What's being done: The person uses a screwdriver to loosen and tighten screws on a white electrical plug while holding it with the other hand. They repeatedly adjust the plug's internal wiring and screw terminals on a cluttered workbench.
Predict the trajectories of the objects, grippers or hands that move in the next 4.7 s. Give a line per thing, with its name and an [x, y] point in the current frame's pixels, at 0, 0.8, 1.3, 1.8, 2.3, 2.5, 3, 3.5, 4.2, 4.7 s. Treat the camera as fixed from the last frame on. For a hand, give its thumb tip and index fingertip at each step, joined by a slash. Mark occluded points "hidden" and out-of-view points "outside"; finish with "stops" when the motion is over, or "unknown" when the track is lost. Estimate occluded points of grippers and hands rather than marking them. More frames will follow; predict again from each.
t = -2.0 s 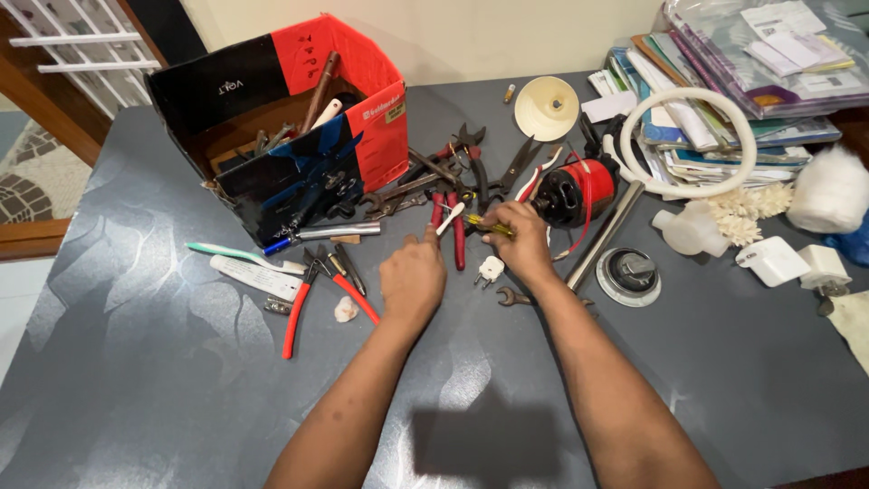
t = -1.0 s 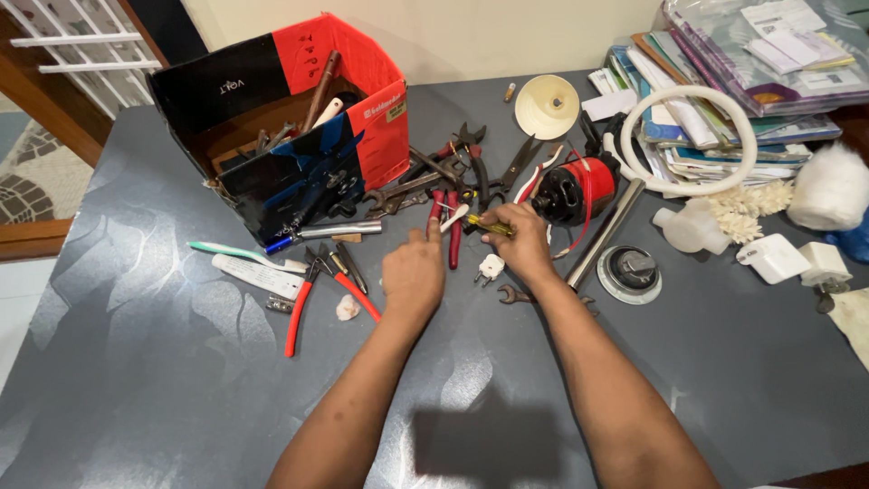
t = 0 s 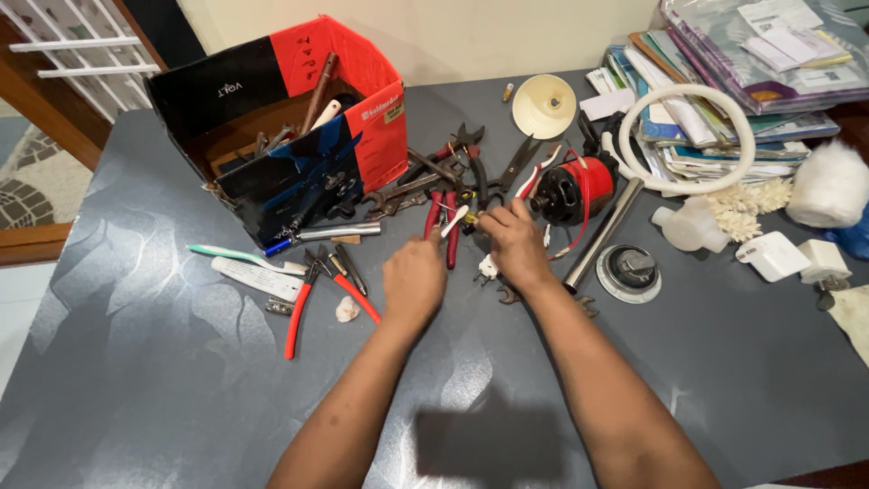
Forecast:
green toothbrush with white head: [448, 227] [436, 225] [434, 222] [448, 227] [446, 228] [447, 227] [438, 225] [411, 221] [434, 226] [438, 230]
left hand: [429, 248]/[433, 229] [416, 249]/[420, 222] [415, 248]/[418, 220] [426, 256]/[429, 223] [425, 253]/[425, 225] [427, 251]/[427, 226] [421, 251]/[421, 223] [401, 236]/[401, 219] [413, 247]/[413, 225] [420, 247]/[421, 236]
right hand: [491, 232]/[478, 221] [477, 232]/[484, 221] stops

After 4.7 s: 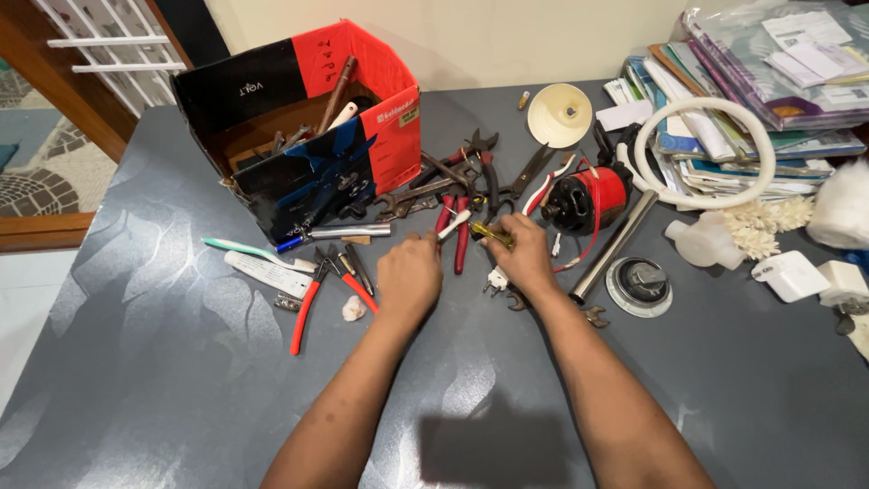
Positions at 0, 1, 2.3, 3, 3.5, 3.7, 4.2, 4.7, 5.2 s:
green toothbrush with white head: [447, 231] [388, 259] stops
left hand: [429, 248]/[430, 237] [449, 224]/[450, 219] [461, 226]/[458, 221] [448, 226]/[452, 217] stops

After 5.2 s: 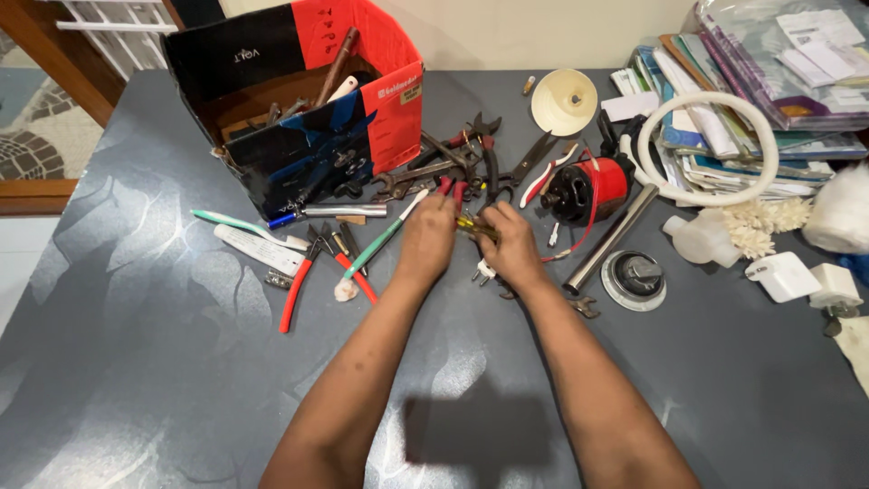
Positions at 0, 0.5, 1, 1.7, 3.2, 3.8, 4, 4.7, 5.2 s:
yellow-handled screwdriver: [470, 224] [471, 224] [470, 222] [470, 222] [470, 221] [470, 219] [470, 220] [478, 215] [487, 213]
left hand: [446, 216]/[451, 207] [428, 202]/[431, 197] [438, 219]/[442, 210] [438, 211]/[440, 206] [439, 212]/[442, 206] [445, 217]/[448, 210] [447, 218]/[449, 210] [415, 197]/[417, 190] [402, 197]/[404, 190]
right hand: [479, 235]/[484, 224] [473, 233]/[482, 220] [474, 230]/[480, 218] [475, 231]/[483, 218] [475, 226]/[476, 214] [475, 226]/[475, 214] [474, 226]/[476, 214] [482, 221]/[483, 210] [484, 221]/[489, 207]

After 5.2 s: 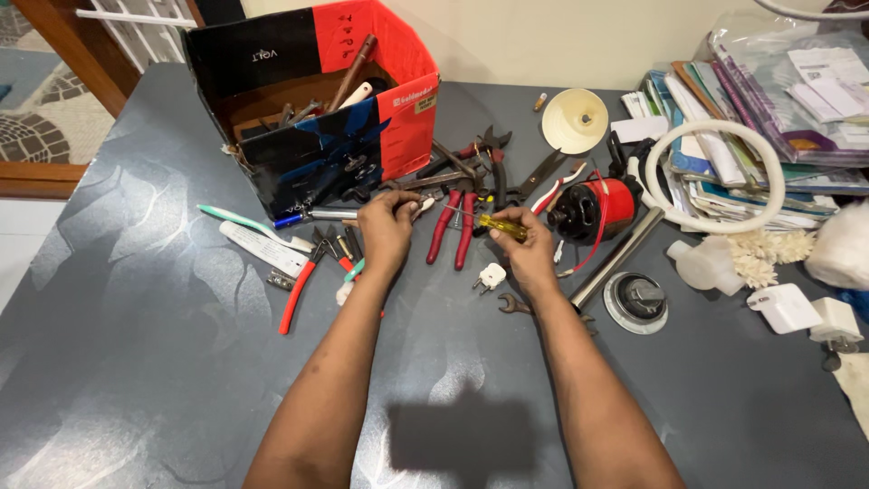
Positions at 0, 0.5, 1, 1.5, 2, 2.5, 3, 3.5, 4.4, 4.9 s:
yellow-handled screwdriver: [494, 224] [493, 220] [477, 224] [478, 225] [479, 225] [478, 227] [483, 224] [480, 225] stops
left hand: [411, 203]/[414, 196] [414, 201]/[417, 194] [445, 209]/[444, 200] [441, 206]/[441, 198] [443, 207]/[442, 198] [452, 212]/[450, 204] [460, 219]/[459, 212] [462, 219]/[459, 213] [464, 219]/[462, 212] [457, 209]/[454, 204]
right hand: [491, 231]/[497, 218] [505, 220]/[490, 234] [486, 228]/[488, 232] [482, 230]/[487, 228] [480, 235]/[489, 227] stops

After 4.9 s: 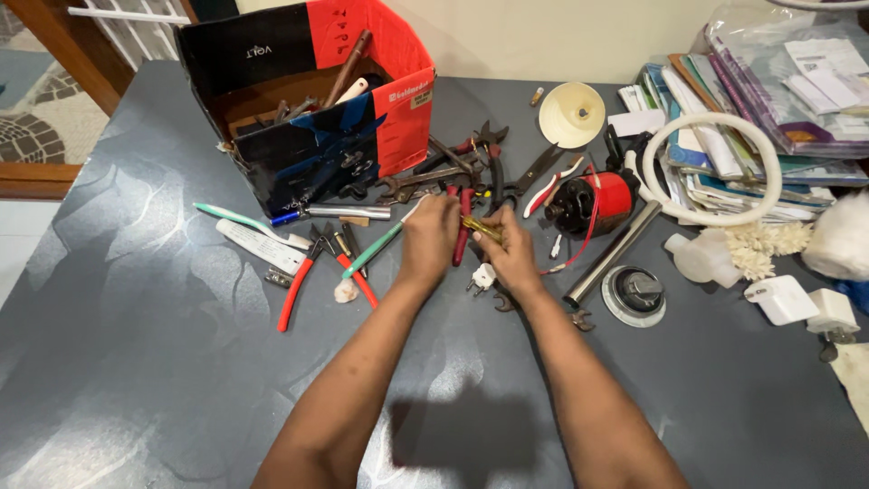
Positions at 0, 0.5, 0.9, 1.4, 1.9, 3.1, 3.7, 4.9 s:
yellow-handled screwdriver: [474, 224] [486, 217] [490, 216] [491, 214] [495, 206] [487, 208] [360, 92] hidden
green toothbrush with white head: [386, 239] [386, 239] [386, 239] [411, 215] [429, 196] [422, 189] hidden [317, 153]
left hand: [456, 204]/[453, 200] [429, 223]/[422, 217] [341, 136]/[296, 85] [390, 214]/[383, 204] [419, 213]/[407, 197] [411, 212]/[410, 195] [413, 211]/[409, 199] [352, 173]/[343, 159]
right hand: [478, 234]/[488, 228] [488, 223]/[495, 219] [491, 222]/[498, 216] [496, 224]/[501, 212] [502, 215]/[504, 212] [492, 217]/[502, 206] [391, 98]/[375, 73] [388, 206]/[386, 197]

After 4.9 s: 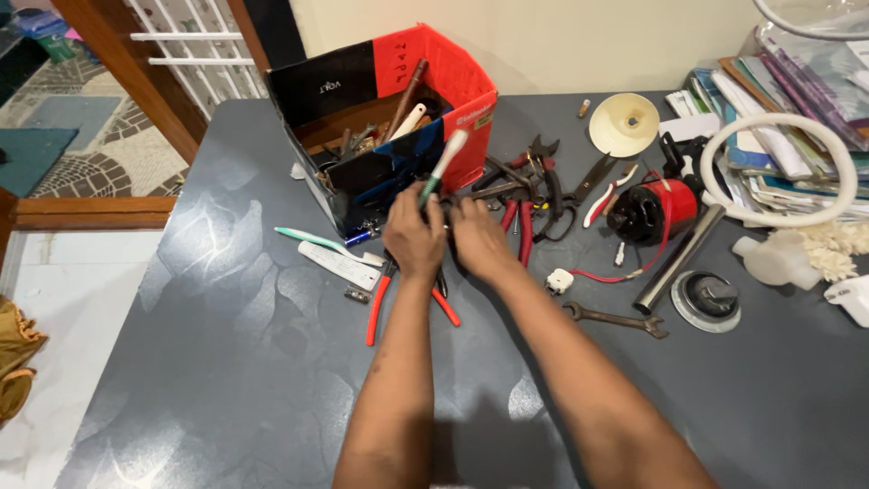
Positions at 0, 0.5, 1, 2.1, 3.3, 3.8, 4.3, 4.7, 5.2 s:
green toothbrush with white head: [433, 182] [416, 178] [418, 183] [533, 221] [487, 217] [559, 231] [524, 218] [497, 211] [488, 208]
short silver metal tube: hidden [455, 233] [459, 231] [536, 210] [534, 211] [549, 207] [547, 208] [562, 191] [417, 102]
left hand: [431, 195]/[422, 183] [416, 193]/[409, 185] [417, 195]/[411, 188] [513, 241]/[520, 217] [479, 227]/[482, 208] [535, 247]/[539, 228] [510, 238]/[513, 216] [481, 236]/[484, 210] [477, 230]/[477, 211]
right hand: [456, 223]/[453, 215] [471, 250]/[475, 228] [480, 234]/[484, 223] [565, 220]/[562, 208] [555, 225]/[561, 220] [572, 218]/[572, 211] [570, 216]/[570, 214] [586, 210]/[590, 210] [495, 101]/[502, 88]

